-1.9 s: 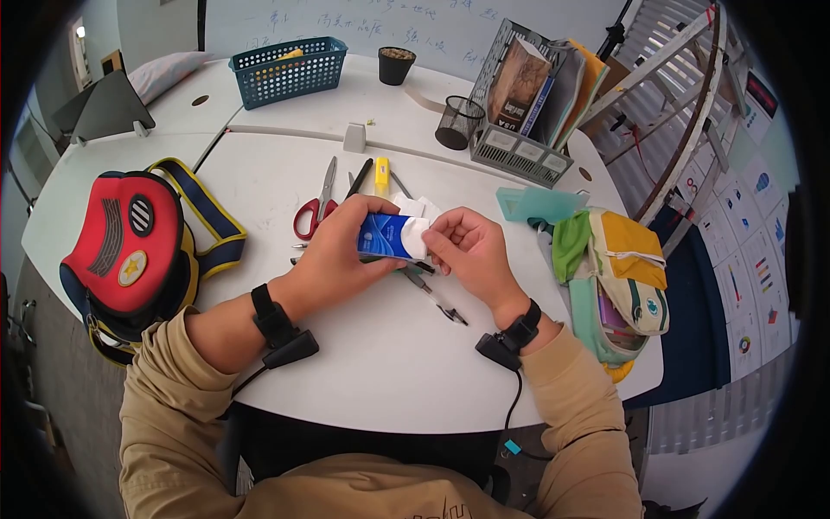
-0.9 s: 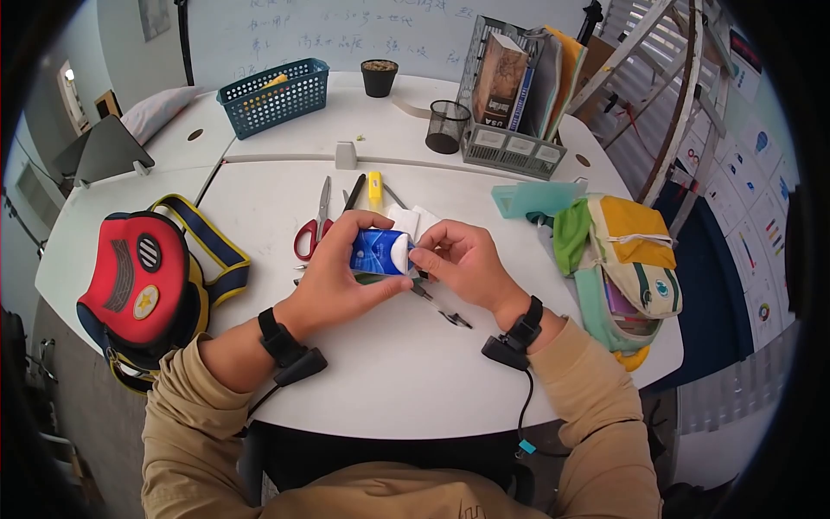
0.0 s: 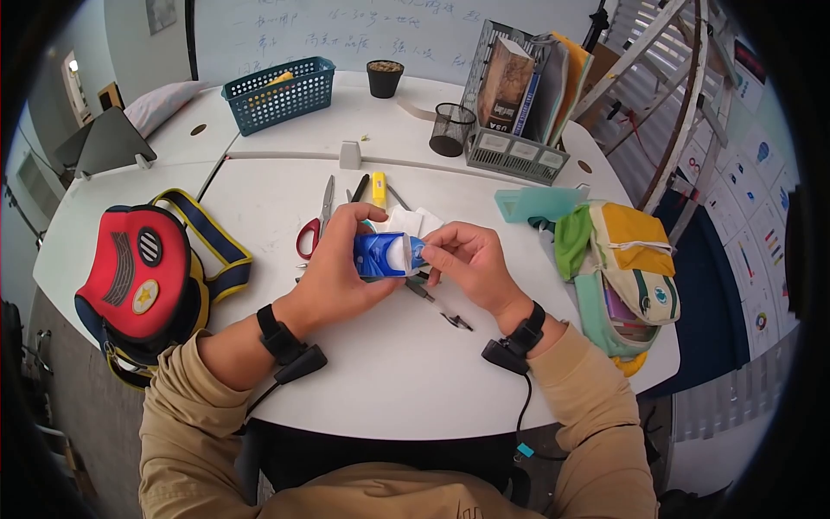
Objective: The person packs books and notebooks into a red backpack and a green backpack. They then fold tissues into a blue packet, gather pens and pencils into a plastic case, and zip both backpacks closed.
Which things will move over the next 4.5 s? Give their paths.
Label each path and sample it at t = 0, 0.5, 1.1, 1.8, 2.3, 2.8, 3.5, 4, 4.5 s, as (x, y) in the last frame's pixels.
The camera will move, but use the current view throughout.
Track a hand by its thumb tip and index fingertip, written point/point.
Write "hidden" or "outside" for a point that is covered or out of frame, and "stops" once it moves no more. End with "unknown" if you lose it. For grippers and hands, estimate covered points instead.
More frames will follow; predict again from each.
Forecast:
blue tissue packet: (384, 254) (391, 260) (367, 229) (359, 226) (361, 225) (369, 235) (384, 255) stops
folded white tissue: (405, 222) (405, 222) (405, 222) (404, 230) (438, 206) (427, 218) (423, 240) stops
left hand: (393, 280)/(383, 220) (393, 282)/(396, 240) (383, 251)/(361, 208) (379, 244)/(352, 208) (376, 246)/(353, 208) (381, 262)/(365, 218) (392, 281)/(386, 234) stops
right hand: (424, 253)/(421, 249) (410, 260)/(419, 239) (429, 242)/(430, 222) (419, 246)/(417, 228) (465, 202)/(446, 198) (439, 225)/(437, 210) (426, 237)/(435, 211) (424, 239)/(439, 213) (420, 244)/(433, 223)

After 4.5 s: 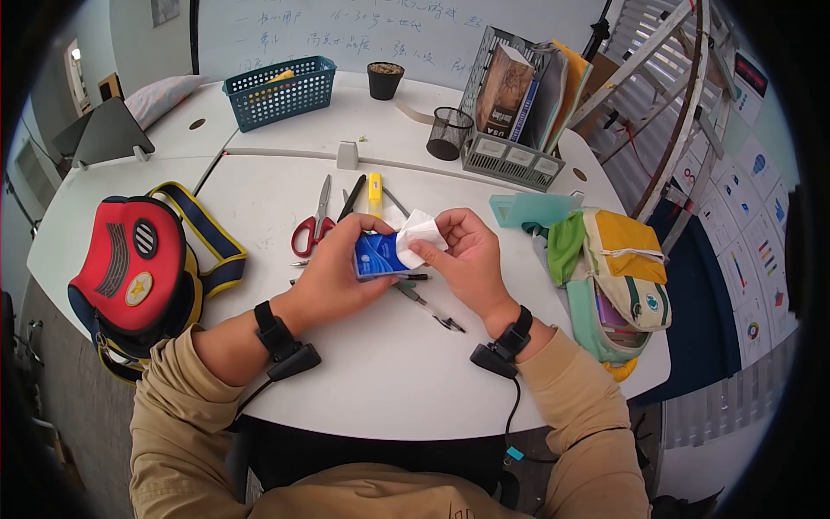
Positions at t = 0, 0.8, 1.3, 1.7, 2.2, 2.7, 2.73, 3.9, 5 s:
folded white tissue: (418, 241) (417, 237) (418, 239) (416, 238) (415, 242) (416, 241) (416, 241) (406, 238) (396, 244)
right hand: (415, 245)/(429, 225) (418, 242)/(422, 236) (416, 244)/(423, 239) (417, 241)/(423, 234) (412, 246)/(417, 238) (414, 245)/(419, 236) (415, 245)/(420, 236) (412, 245)/(422, 253) (408, 251)/(416, 236)

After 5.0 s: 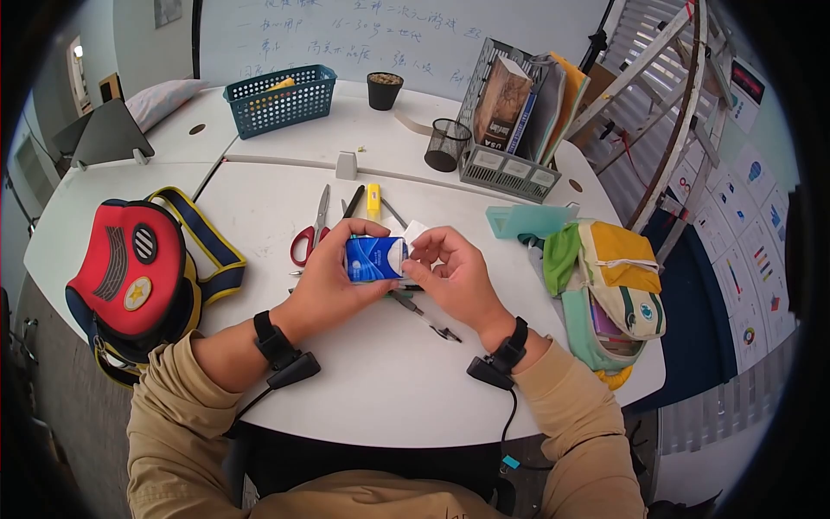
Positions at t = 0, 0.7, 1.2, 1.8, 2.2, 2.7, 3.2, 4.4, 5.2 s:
blue tissue packet: (375, 258) (375, 262) (368, 260) (378, 255) (381, 251) (382, 259) (376, 280) (381, 309) (378, 319)
folded white tissue: (416, 231) (416, 231) (416, 231) (416, 231) (416, 231) (434, 235) (461, 233) (423, 293) (421, 305)
left hand: (393, 287)/(382, 235) (394, 278)/(369, 228) (388, 274)/(363, 223) (385, 283)/(382, 236) (386, 276)/(381, 231) (381, 282)/(383, 256) (383, 297)/(385, 274) (380, 326)/(393, 296) (381, 339)/(388, 315)
right hand: (406, 263)/(415, 248) (406, 270)/(409, 238) (404, 278)/(409, 249) (419, 258)/(423, 237) (429, 247)/(441, 222) (431, 240)/(439, 220) (452, 226)/(443, 216) (425, 315)/(417, 297) (417, 320)/(407, 303)

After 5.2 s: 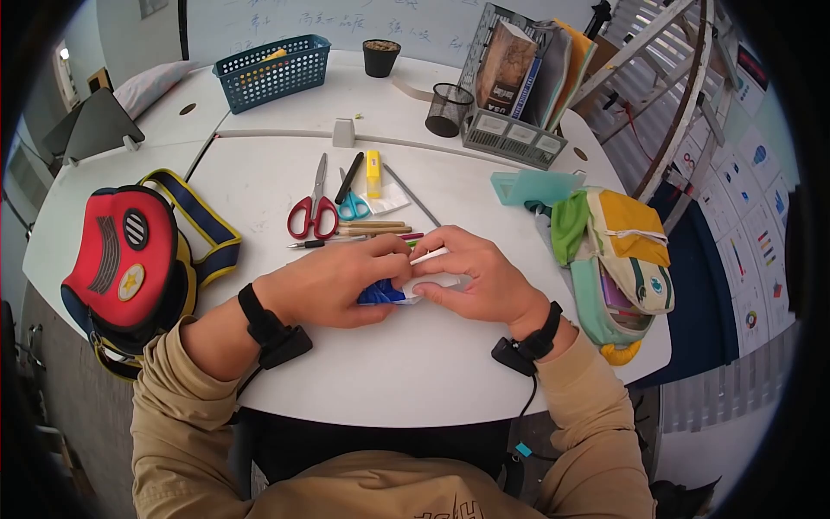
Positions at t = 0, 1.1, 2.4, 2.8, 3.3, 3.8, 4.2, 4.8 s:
blue tissue packet: (383, 292) (390, 288) (390, 292) (392, 289) (400, 274) (396, 271) (396, 277) (394, 280)
left hand: (385, 313)/(393, 288) (393, 308)/(402, 286) (390, 309)/(400, 289) (392, 310)/(406, 286) (397, 302)/(404, 246) (393, 295)/(399, 243) (390, 296)/(409, 269) (389, 297)/(409, 277)
right hand: (423, 292)/(412, 274) (418, 283)/(416, 271) (421, 272)/(425, 268) (423, 268)/(423, 258) (422, 260)/(427, 244) (427, 259)/(430, 248) (428, 257)/(430, 246) (424, 265)/(426, 251)

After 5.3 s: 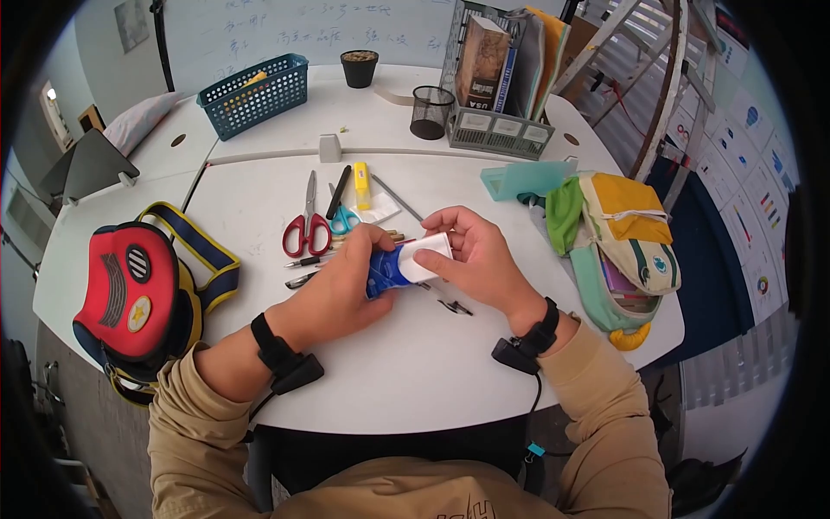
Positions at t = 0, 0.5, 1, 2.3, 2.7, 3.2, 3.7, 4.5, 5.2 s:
blue tissue packet: (386, 270) (382, 267) (386, 269) (384, 266) (379, 268) (377, 263) (377, 270) (385, 285) (398, 316)
folded white tissue: (425, 257) (412, 256) (408, 264) (401, 262) hidden hidden hidden hidden hidden
left hand: (387, 295)/(387, 247) (387, 290)/(384, 239) (388, 291)/(387, 242) (392, 287)/(388, 238) (391, 273)/(384, 238) (381, 270)/(372, 230) (380, 275)/(372, 239) (376, 292)/(366, 251) (394, 318)/(376, 296)
right hand: (417, 258)/(424, 235) (415, 262)/(420, 247) (413, 266)/(421, 262) (413, 262)/(417, 253) (409, 281)/(412, 270) (408, 292)/(407, 274) (407, 294)/(406, 272) (396, 225)/(391, 218) (393, 206)/(391, 201)

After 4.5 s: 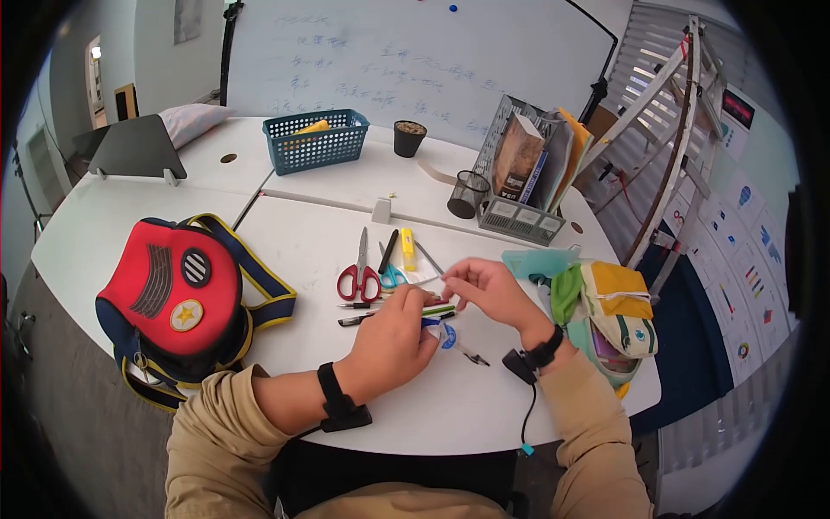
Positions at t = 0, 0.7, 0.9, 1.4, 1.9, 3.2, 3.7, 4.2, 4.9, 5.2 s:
blue tissue packet: (438, 332) (439, 358) (430, 356) (430, 360) (425, 366) (431, 367) (433, 364) stops
folded white tissue: (424, 271) (426, 265) (464, 279) (490, 296) (465, 349) (462, 358) (471, 348) (462, 344) stops
left hand: (430, 337)/(428, 305) (436, 360)/(423, 341) (438, 367)/(422, 333) (430, 380)/(443, 347) (421, 379)/(432, 354) (427, 382)/(439, 355) (425, 380)/(438, 350) (423, 377)/(435, 353) (424, 369)/(433, 354) (425, 370)/(435, 354)
right hand: (448, 288)/(443, 282) (440, 273)/(439, 268) (473, 270)/(458, 270) (502, 284)/(476, 291) (466, 362)/(467, 348) (456, 366)/(455, 356) (459, 358)/(457, 350) (457, 362)/(447, 353) stops

